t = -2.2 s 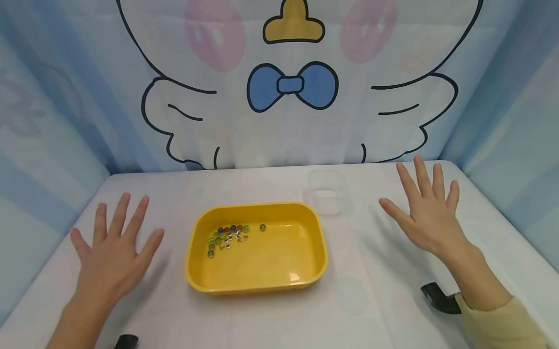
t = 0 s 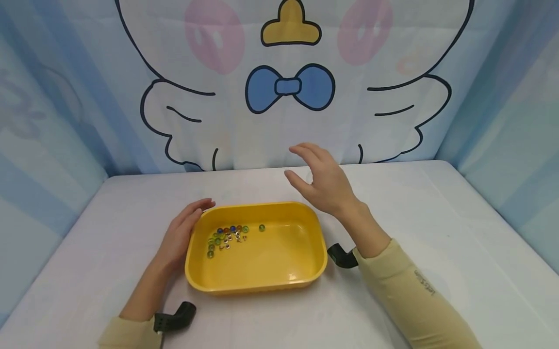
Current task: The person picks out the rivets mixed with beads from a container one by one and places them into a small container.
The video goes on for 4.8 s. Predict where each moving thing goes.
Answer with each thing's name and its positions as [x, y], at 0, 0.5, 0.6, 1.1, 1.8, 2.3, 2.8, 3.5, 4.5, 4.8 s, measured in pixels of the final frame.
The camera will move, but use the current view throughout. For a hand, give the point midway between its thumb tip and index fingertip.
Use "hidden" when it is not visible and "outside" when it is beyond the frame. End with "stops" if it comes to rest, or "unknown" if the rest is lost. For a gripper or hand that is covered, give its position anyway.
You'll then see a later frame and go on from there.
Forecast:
right hand: [292, 162] [288, 153] [285, 152] [260, 166] [239, 194] [232, 213] [234, 229] [238, 238] [242, 246] [241, 242]

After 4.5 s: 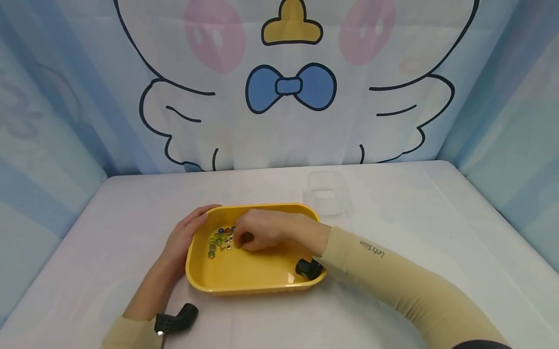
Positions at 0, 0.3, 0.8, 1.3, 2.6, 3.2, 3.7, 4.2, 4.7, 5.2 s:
small silver rivet: [238, 244] [236, 241] [236, 233] [242, 218] [273, 182] [304, 173] [320, 174] [318, 191] stops
right hand: [242, 247] [241, 243] [242, 233] [246, 219] [276, 183] [307, 173] [321, 173] [320, 170] [312, 165] [298, 167]

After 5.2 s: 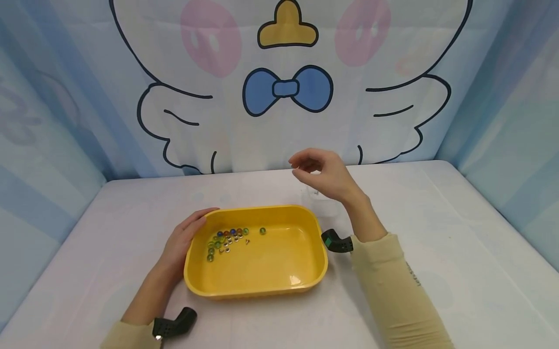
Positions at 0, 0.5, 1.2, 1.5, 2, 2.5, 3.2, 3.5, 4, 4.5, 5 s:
small silver rivet: [247, 241] [247, 241] [247, 241] [247, 241] [247, 241] [247, 241] [246, 244] [242, 248] [237, 242] [238, 233] [242, 221]
right hand: [295, 169] [279, 178] [251, 205] [245, 214] [244, 224] [244, 234] [247, 245] [246, 248] [242, 244] [243, 232] [247, 222]

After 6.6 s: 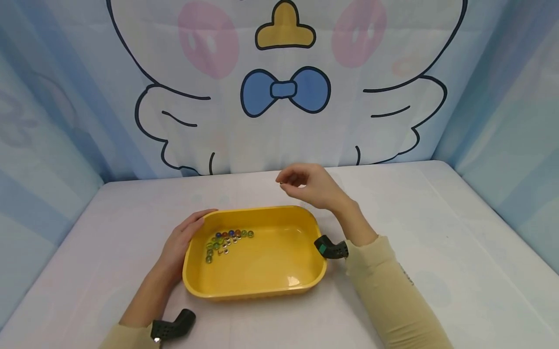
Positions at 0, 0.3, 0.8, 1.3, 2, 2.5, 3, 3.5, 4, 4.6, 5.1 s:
small silver rivet: [279, 184] [294, 177] [311, 177] [320, 176] hidden hidden hidden hidden hidden hidden hidden
right hand: [282, 186] [297, 178] [314, 178] [322, 177] [311, 173] [292, 174] [275, 182] [259, 193] [249, 203] [240, 216] [234, 236]

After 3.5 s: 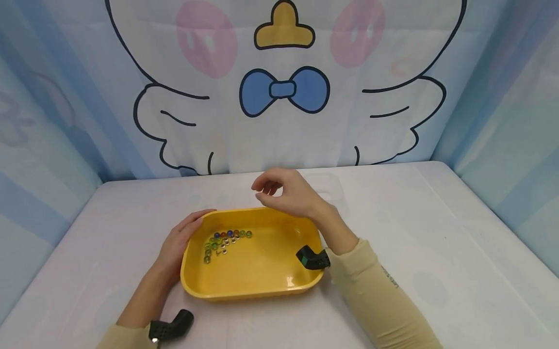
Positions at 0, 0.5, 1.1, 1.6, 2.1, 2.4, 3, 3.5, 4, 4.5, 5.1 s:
small silver rivet: [224, 251] [224, 251] [224, 251] [224, 251] [224, 251] [226, 252] [228, 255] [229, 256] [232, 253] [231, 249] [235, 236]
right hand: [258, 193] [248, 203] [238, 216] [232, 236] [229, 246] [225, 252] [228, 255] [233, 257] [236, 254] [235, 249] [240, 236]

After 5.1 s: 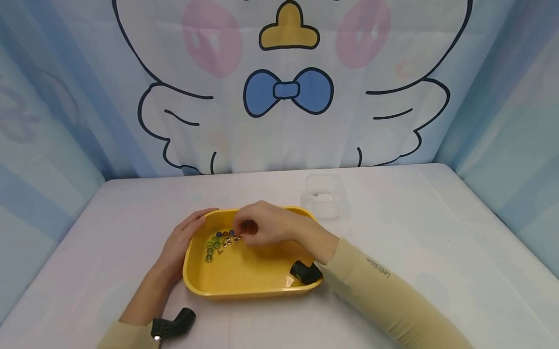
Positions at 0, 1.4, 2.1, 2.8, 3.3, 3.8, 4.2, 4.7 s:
small silver rivet: [238, 236] [272, 192] [294, 181] [307, 180] [320, 179] [318, 206] stops
right hand: [243, 236] [276, 194] [296, 182] [309, 180] [321, 178] [323, 176] [318, 173] [299, 174]

